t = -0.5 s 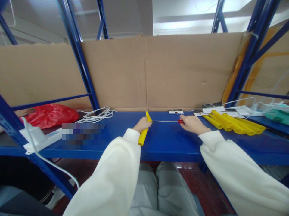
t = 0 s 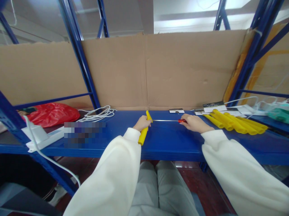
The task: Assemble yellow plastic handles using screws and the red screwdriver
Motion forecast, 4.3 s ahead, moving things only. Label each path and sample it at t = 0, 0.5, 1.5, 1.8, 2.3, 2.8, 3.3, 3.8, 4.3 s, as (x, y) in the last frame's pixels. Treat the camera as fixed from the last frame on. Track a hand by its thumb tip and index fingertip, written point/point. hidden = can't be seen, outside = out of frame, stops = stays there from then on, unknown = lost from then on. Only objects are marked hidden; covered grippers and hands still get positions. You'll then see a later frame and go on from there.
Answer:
right hand: (180, 121)/(181, 122) (180, 117)/(179, 119) (179, 119)/(179, 118) (178, 121)/(180, 120) (179, 121)/(182, 120) (179, 122)/(184, 118) (180, 111)/(185, 114) (184, 111)/(188, 114) (181, 110)/(186, 117)

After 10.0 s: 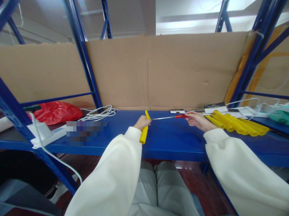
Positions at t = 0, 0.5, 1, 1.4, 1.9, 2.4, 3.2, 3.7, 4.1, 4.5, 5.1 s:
right hand: (182, 114)/(185, 114) (182, 114)/(186, 117) (181, 114)/(185, 116) (181, 113)/(188, 118) (181, 114)/(187, 120) (185, 110)/(190, 119) (182, 115)/(186, 119) stops

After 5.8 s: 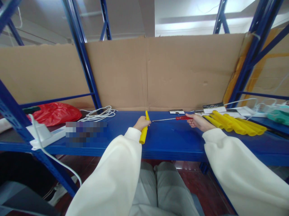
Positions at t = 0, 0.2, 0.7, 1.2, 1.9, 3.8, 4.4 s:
right hand: (184, 114)/(188, 117) (182, 116)/(186, 118) (183, 124)/(184, 121) (181, 118)/(180, 117) (180, 117)/(177, 117) (179, 118)/(177, 120) (181, 119)/(179, 120)

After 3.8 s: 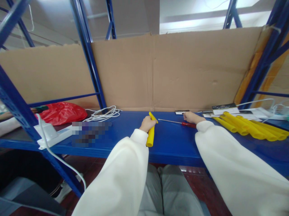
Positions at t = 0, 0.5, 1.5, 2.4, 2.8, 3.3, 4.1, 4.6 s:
left hand: (156, 121)/(155, 122) (154, 122)/(153, 119) (165, 122)/(161, 119) (167, 125)/(163, 121) (168, 125)/(163, 121) (170, 124)/(163, 119) unknown
right hand: (186, 119)/(183, 120) (187, 120)/(185, 121) (170, 112)/(172, 113) (160, 118)/(163, 119) (160, 118)/(163, 118) (160, 118)/(162, 118) (181, 124)/(184, 125) (184, 124)/(185, 125)

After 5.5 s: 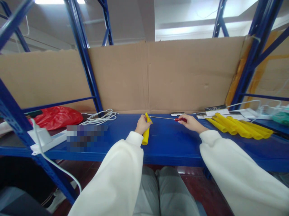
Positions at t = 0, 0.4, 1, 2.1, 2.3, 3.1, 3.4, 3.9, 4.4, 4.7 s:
right hand: (178, 121)/(177, 120) (178, 121)/(177, 120) (178, 120)/(176, 120) (176, 120)/(182, 122) (178, 126)/(182, 122) (179, 111)/(185, 117) (180, 112)/(186, 118) (182, 112)/(184, 116) (181, 111)/(186, 113) (182, 109)/(186, 115)

